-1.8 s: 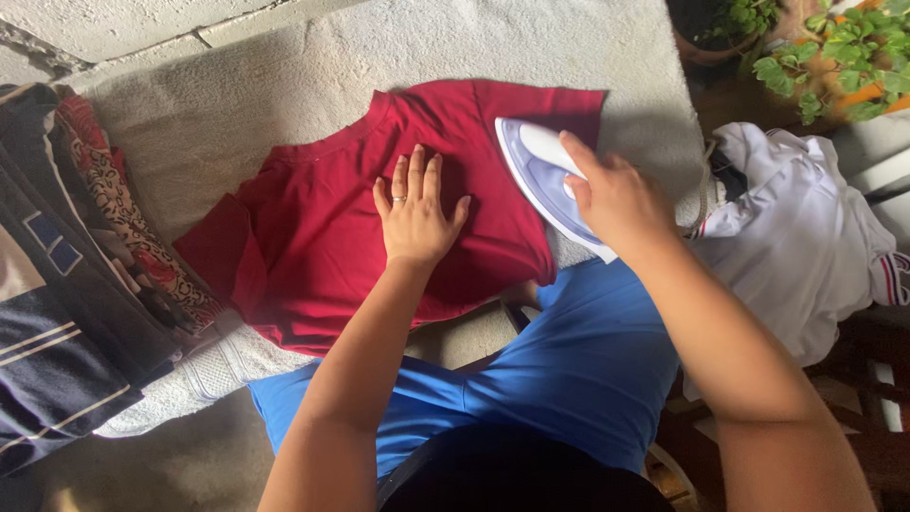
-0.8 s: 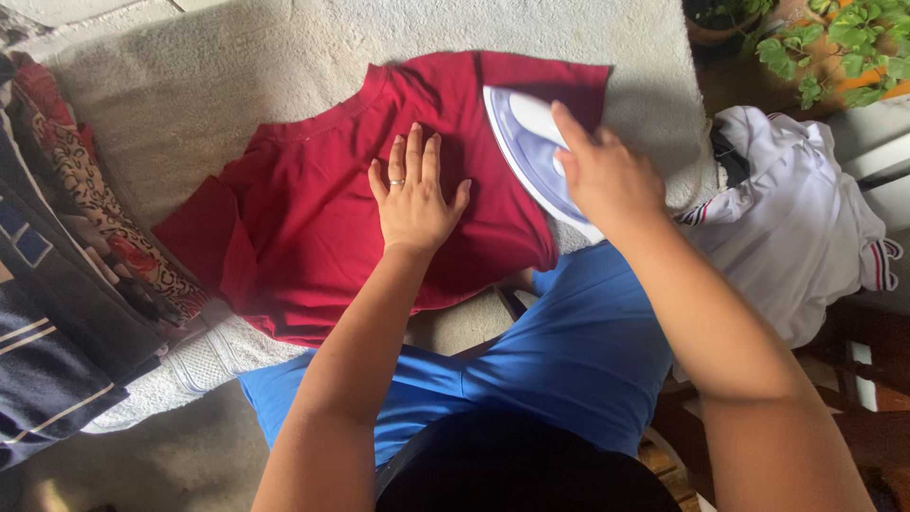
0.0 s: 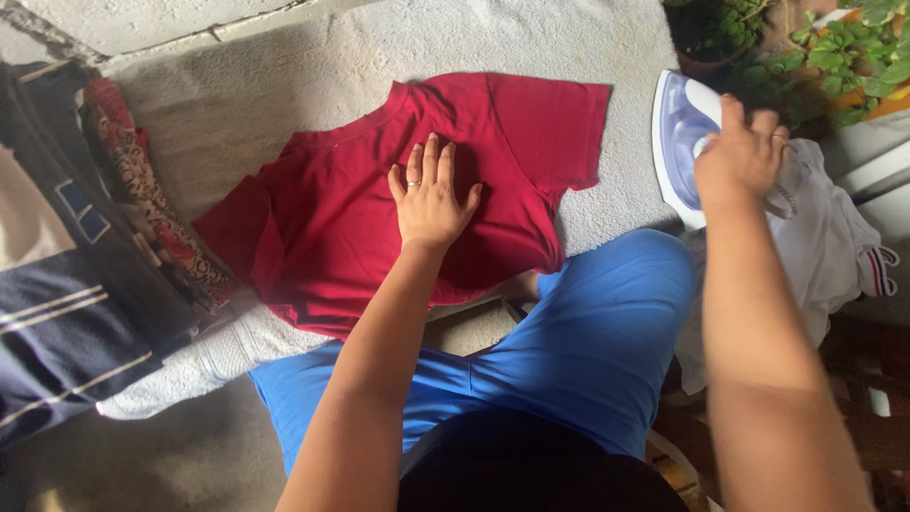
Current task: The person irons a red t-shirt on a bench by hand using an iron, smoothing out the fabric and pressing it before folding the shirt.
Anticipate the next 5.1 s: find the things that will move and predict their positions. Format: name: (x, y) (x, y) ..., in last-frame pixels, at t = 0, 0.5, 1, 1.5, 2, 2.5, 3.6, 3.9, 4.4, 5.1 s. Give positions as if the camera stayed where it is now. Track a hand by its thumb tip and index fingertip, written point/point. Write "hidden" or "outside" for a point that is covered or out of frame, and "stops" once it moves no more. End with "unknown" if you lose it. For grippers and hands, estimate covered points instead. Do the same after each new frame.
red t-shirt: (412, 210) (412, 210) (382, 205) (401, 414) (427, 150) (426, 145) (419, 132) stops
white and purple iron: (690, 149) (693, 152) (693, 152) (693, 152) (693, 152) (693, 152) (443, 218) (351, 174) (285, 127) (196, 133)
left hand: (476, 189)/(446, 143) (333, 206)/(306, 180) (196, 236)/(148, 205) outside (216, 179)/(215, 167) (316, 243)/(280, 228) (220, 169)/(203, 180) (207, 179)/(204, 189) (204, 184)/(191, 175) (223, 192)/(166, 162)
right hand: (709, 141)/(726, 95) (543, 170)/(566, 121) (551, 181)/(538, 125) (794, 227)/(826, 140) (597, 119)/(621, 83) (570, 183)/(592, 142) (461, 209)/(441, 171) (376, 172)/(348, 128) (303, 119)/(274, 71) (215, 120)/(180, 87)

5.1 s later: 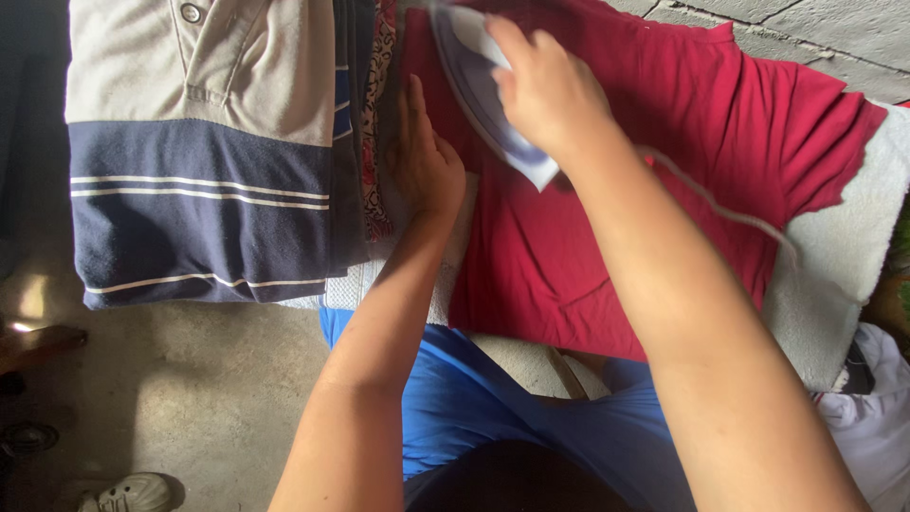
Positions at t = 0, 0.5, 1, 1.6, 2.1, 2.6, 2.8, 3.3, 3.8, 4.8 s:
red t-shirt: (637, 171) (637, 171) (637, 171) (637, 171) (637, 171) (637, 171) (637, 171) (637, 171) (637, 171) (635, 208)
white and purple iron: (493, 92) (555, 199) (679, 309) (721, 187) (708, 345) (848, 186) (859, 224) (829, 346) (784, 409) outside
left hand: (431, 134)/(411, 77) (430, 137)/(411, 76) (518, 151)/(506, 106) (507, 153)/(525, 115) (557, 177)/(533, 105) (557, 186)/(535, 104) (558, 184)/(534, 101) (549, 174)/(529, 101) (528, 154)/(527, 106) (519, 201)/(490, 191)
right hand: (502, 79)/(497, 25) (558, 201)/(547, 148) (670, 313)/(687, 270) (691, 156)/(714, 102) (654, 354)/(652, 310) (806, 146)/(843, 116) (799, 194)/(837, 151) (744, 326)/(757, 285) (629, 364)/(611, 328) (759, 266)/(807, 242)

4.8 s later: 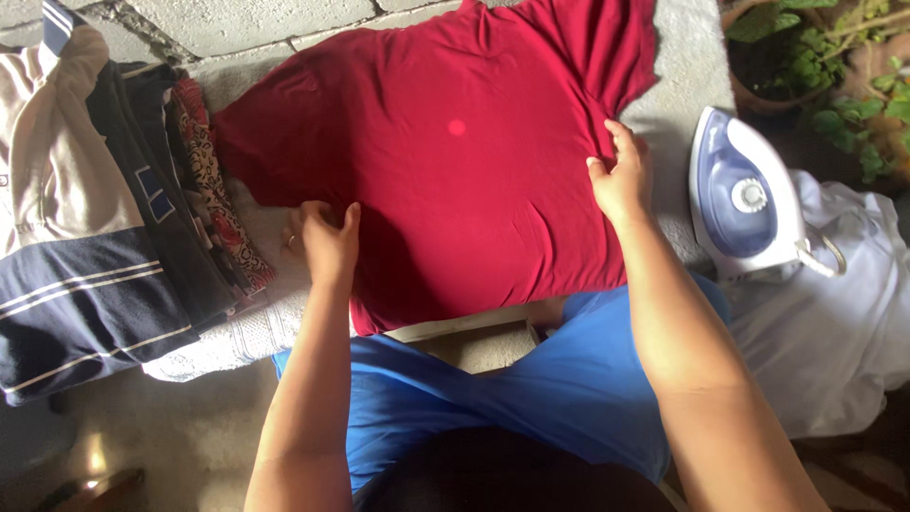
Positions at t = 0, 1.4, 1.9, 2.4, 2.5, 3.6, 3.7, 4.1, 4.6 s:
red t-shirt: (462, 168) (449, 144) (441, 98) (457, 13) (475, 79) (460, 140) stops
left hand: (354, 207)/(329, 211) (333, 201)/(314, 171) (252, 119)/(274, 110) (89, 30)/outside (178, 112)/(215, 67) (448, 248)/(442, 225) (455, 252)/(447, 238) (435, 229)/(415, 189) (444, 229)/(419, 187)
right hand: (593, 161)/(609, 122) (587, 180)/(607, 146) (649, 72)/(653, 60) outside (776, 25)/outside (556, 193)/(564, 165) (512, 218)/(518, 182) (482, 242)/(485, 193) (482, 241)/(485, 191)

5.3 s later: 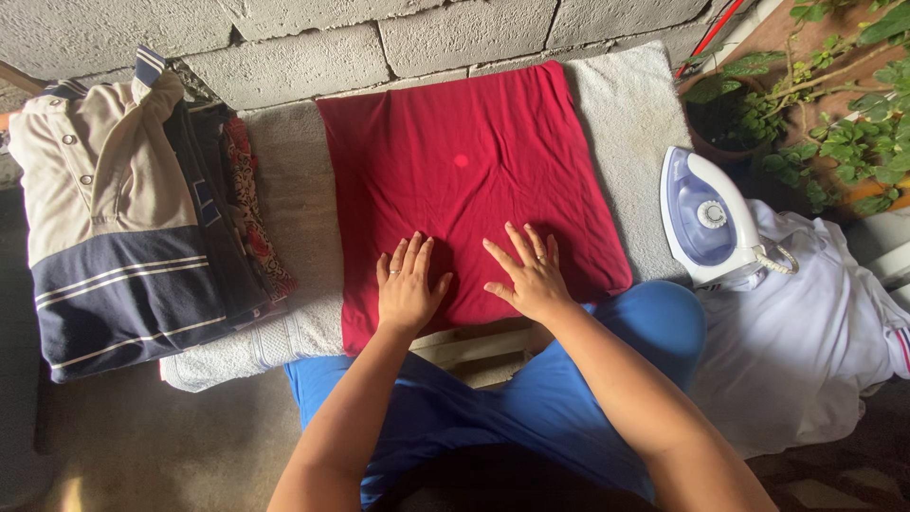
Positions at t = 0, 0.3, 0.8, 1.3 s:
left hand: (448, 276)/(425, 238) (447, 275)/(424, 238) (442, 279)/(424, 245) (464, 315)/(459, 293)
right hand: (485, 289)/(486, 243) (485, 289)/(485, 244) (489, 294)/(488, 250) (468, 351)/(470, 305)

